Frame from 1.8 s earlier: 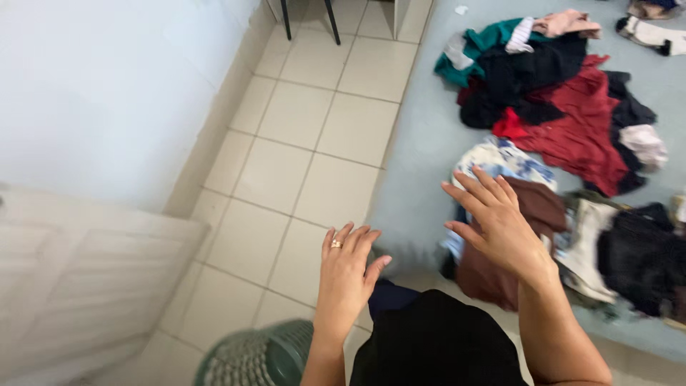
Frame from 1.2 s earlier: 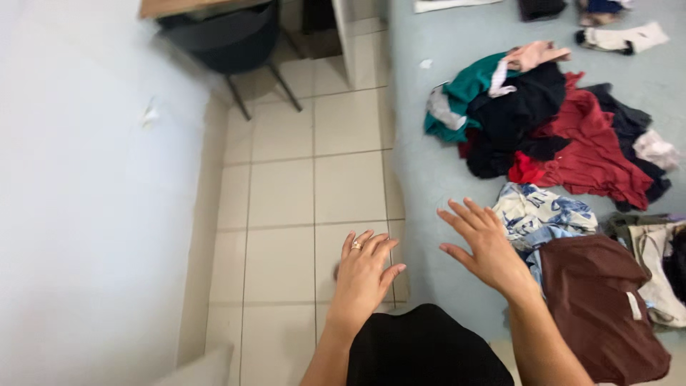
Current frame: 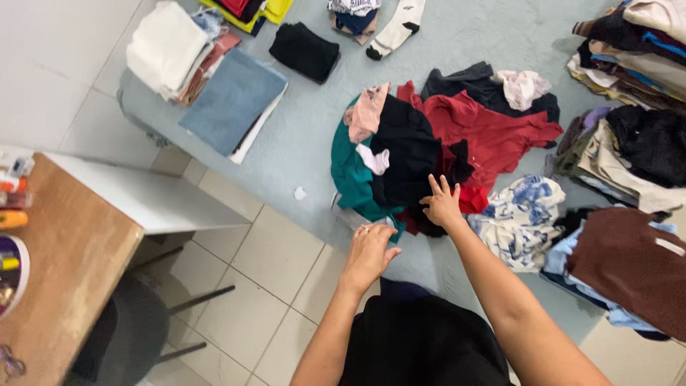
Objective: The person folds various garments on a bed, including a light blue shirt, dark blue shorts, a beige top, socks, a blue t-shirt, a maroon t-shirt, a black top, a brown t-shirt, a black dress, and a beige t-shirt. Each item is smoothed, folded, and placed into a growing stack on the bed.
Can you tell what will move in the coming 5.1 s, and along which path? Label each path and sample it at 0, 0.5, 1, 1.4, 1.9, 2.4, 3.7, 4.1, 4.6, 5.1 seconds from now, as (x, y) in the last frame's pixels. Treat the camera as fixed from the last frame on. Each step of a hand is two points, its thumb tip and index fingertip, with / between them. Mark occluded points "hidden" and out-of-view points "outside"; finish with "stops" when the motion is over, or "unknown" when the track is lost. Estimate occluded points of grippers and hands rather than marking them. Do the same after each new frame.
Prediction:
black long-sleeved top: (407, 150) (413, 155) (461, 158) (493, 123) (429, 108) (453, 75) (409, 127) (450, 114) (443, 120) (432, 116)
left hand: (400, 252)/(395, 232) (394, 211)/(401, 175) (421, 144)/(422, 138) (473, 16)/(468, 19) (453, 120)/(465, 94) outside outside outside (482, 36)/(477, 31) (487, 75)/(501, 18)
right hand: (425, 213)/(422, 201) (419, 198)/(429, 190) (543, 184)/(566, 184) (570, 171)/(600, 167) (453, 135)/(496, 84) (527, 122)/(543, 105) (523, 139)/(518, 129) (591, 33)/(576, 38) (485, 53)/(482, 39) (495, 61)/(498, 31)

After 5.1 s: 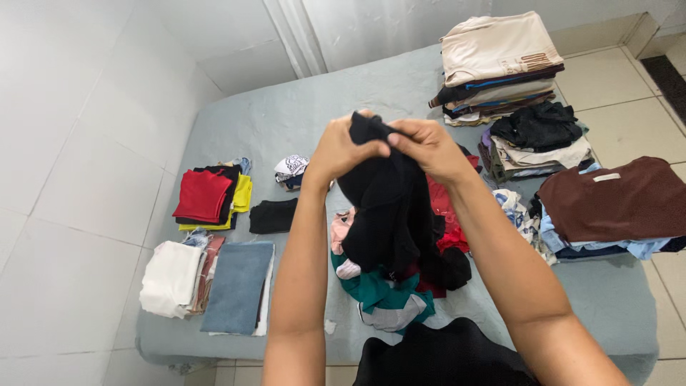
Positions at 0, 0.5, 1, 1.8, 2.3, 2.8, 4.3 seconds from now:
black long-sleeved top: (386, 198) (376, 167) (379, 168) (373, 188) (369, 194) (367, 201) (354, 209)
left hand: (392, 148)/(379, 125) (384, 92)/(358, 85) (407, 96)/(373, 72) (370, 139)/(347, 108) (358, 152)/(339, 123) (348, 160)/(331, 130) (331, 169)/(312, 143)
right hand: (391, 141)/(382, 130) (429, 170)/(412, 159) (382, 158)/(388, 135) (396, 243)/(401, 237) (398, 265)/(398, 241) (395, 273)/(371, 243) (417, 248)/(420, 241)

